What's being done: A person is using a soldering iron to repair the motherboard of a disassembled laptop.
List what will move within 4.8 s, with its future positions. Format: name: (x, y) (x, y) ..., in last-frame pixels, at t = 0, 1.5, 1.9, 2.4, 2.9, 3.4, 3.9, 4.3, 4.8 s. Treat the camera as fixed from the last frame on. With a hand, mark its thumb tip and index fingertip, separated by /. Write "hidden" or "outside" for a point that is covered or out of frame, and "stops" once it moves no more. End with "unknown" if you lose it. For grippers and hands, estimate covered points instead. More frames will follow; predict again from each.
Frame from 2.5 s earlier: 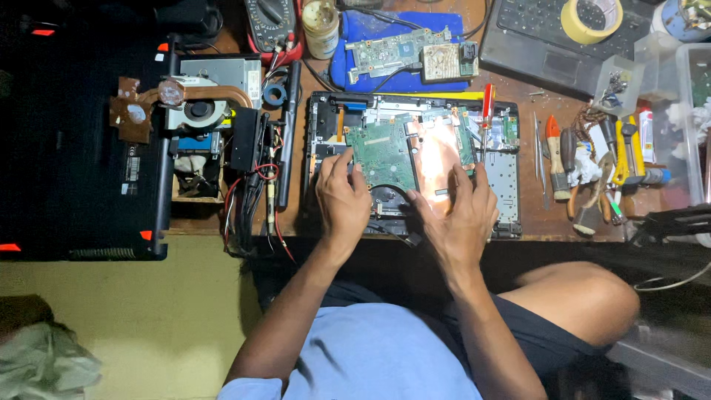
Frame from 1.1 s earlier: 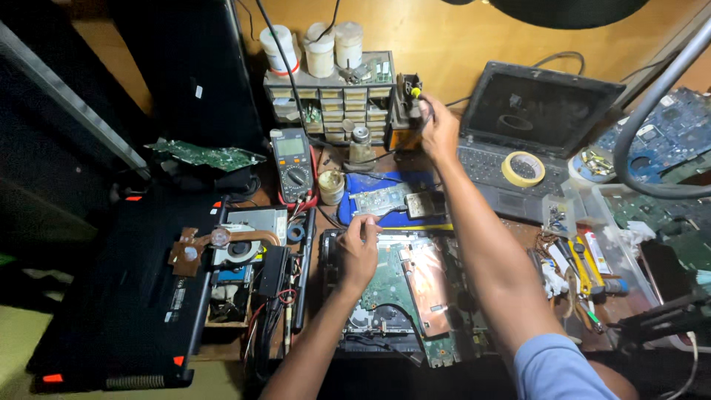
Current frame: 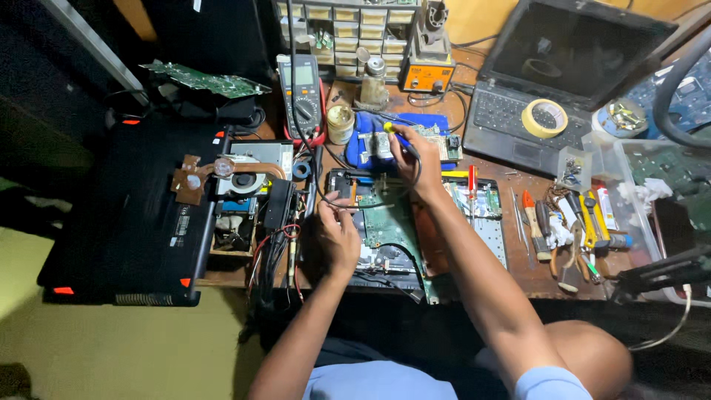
yellow and blue soldering iron: (393, 132) (455, 163) (526, 187) (564, 173) (582, 173) (595, 165) (498, 177) (470, 192) (430, 193)
metal tweezers: (519, 222) (519, 222) hidden hidden hidden hidden (388, 256) (327, 190) (303, 154)
left hand: (340, 211)/(343, 198) (359, 212)/(361, 200) (495, 296)/(497, 294) (517, 229)/(518, 225) (526, 216)/(525, 214) (523, 239)/(509, 234) (383, 255)/(389, 235) (342, 197)/(335, 193) (337, 140)/(335, 138)
right hand: (389, 137)/(388, 129) (461, 165)/(456, 156) (528, 198)/(529, 188) (562, 182)/(565, 169) (588, 179)/(585, 168) (604, 174)/(600, 162) (524, 195)/(510, 180) (495, 207)/(481, 194) (449, 204)/(440, 193)

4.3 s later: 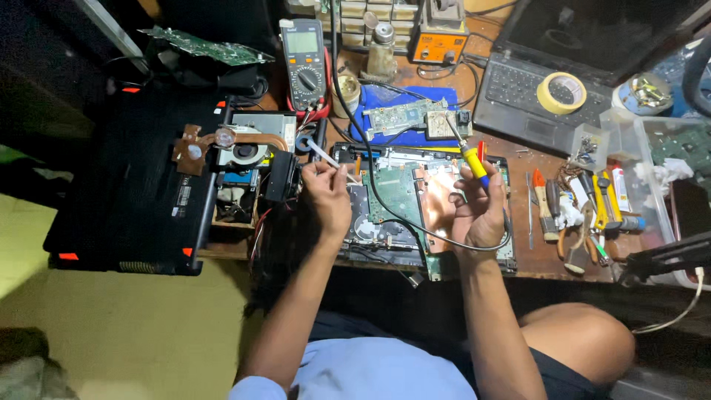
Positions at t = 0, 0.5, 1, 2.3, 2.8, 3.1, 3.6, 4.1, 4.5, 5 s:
yellow and blue soldering iron: (474, 163) (433, 163) (432, 143) (444, 157) (418, 123) (415, 117) (419, 119) (497, 141) (472, 193) (448, 213)
metal tweezers: (328, 159) (305, 122) (321, 94) (314, 109) (327, 97) (328, 95) (326, 95) (328, 157) (355, 197) (355, 189)
left hand: (344, 167)/(336, 162) (339, 108)/(337, 105) (331, 90)/(329, 90) (322, 102)/(322, 98) (328, 92)/(327, 87) (330, 90)/(330, 86) (329, 89)/(330, 86) (331, 156)/(330, 154) (364, 196)/(365, 194) (364, 190)/(362, 187)
right hand: (499, 179)/(487, 166) (453, 174)/(444, 164) (448, 153)/(441, 141) (454, 169)/(457, 156) (429, 133)/(427, 121) (426, 126)/(423, 114) (431, 129)/(429, 117) (526, 146)/(509, 132) (510, 215)/(491, 200) (446, 225)/(455, 214)

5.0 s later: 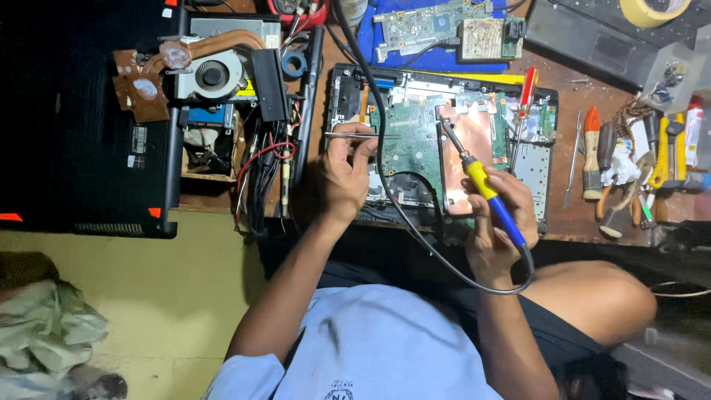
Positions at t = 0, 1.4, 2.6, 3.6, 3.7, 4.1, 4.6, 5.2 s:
yellow and blue soldering iron: (479, 178) (455, 175) (460, 175) (456, 176) (458, 176) (465, 174) (489, 137) (488, 142)
metal tweezers: (358, 136) (369, 135) (370, 134) (372, 135) (372, 135) (365, 133) (338, 132) (334, 124)
left hand: (369, 138)/(368, 134) (382, 139)/(379, 138) (381, 137)/(379, 138) (385, 141)/(382, 141) (383, 140)/(382, 140) (379, 136)/(379, 134) (351, 150)/(359, 130) (345, 160)/(344, 125)
right hand: (474, 193)/(488, 178) (457, 180)/(463, 171) (462, 180)/(467, 171) (459, 181)/(464, 172) (461, 182)/(464, 173) (468, 183)/(473, 171) (512, 153)/(502, 131) (510, 155)/(500, 134)

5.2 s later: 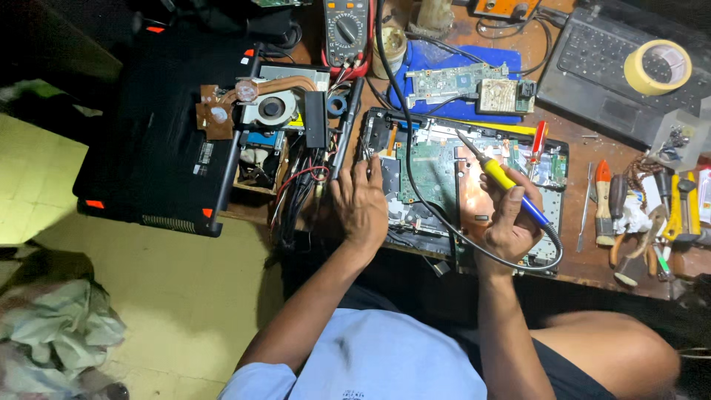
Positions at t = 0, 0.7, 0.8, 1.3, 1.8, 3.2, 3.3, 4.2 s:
yellow and blue soldering iron: (499, 176) (497, 181) (496, 181) (496, 180) (464, 123) (512, 179) (509, 181) (481, 199)
left hand: (373, 187)/(375, 157) (401, 178)/(375, 163) (394, 179)/(377, 166) (382, 154)/(378, 146) (358, 108)/(353, 105) (414, 162)/(420, 158) (423, 165)/(423, 160) (411, 172)/(413, 171)
right hand: (518, 187)/(510, 170) (519, 196)/(510, 178) (519, 197)/(509, 177) (518, 194)/(508, 175) (485, 128)/(474, 111) (530, 201)/(526, 183) (526, 204)/(523, 187) (498, 212)/(498, 199)

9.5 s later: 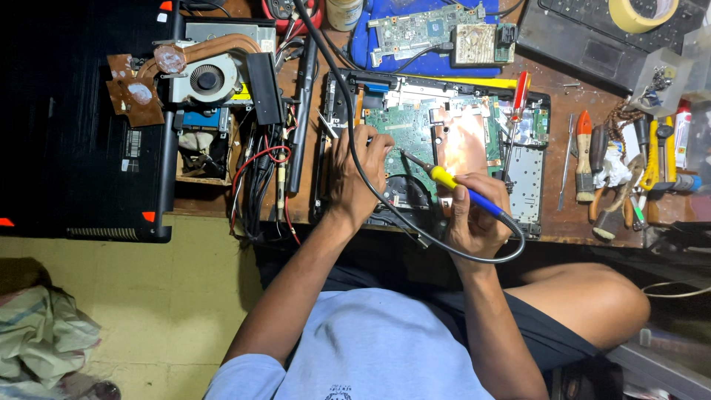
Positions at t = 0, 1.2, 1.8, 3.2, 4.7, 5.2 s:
yellow and blue soldering iron: (444, 178) (459, 174) (432, 64) (426, 72) (454, 63) (456, 63)
left hand: (386, 146)/(388, 149) (380, 142)/(384, 143) (366, 134)/(370, 134) (367, 144)/(367, 146) stops
right hand: (463, 185)/(462, 176) (477, 185)/(476, 174) (432, 77)/(436, 66) (429, 98)/(418, 85) (463, 67)/(468, 55) (462, 67)/(470, 53)

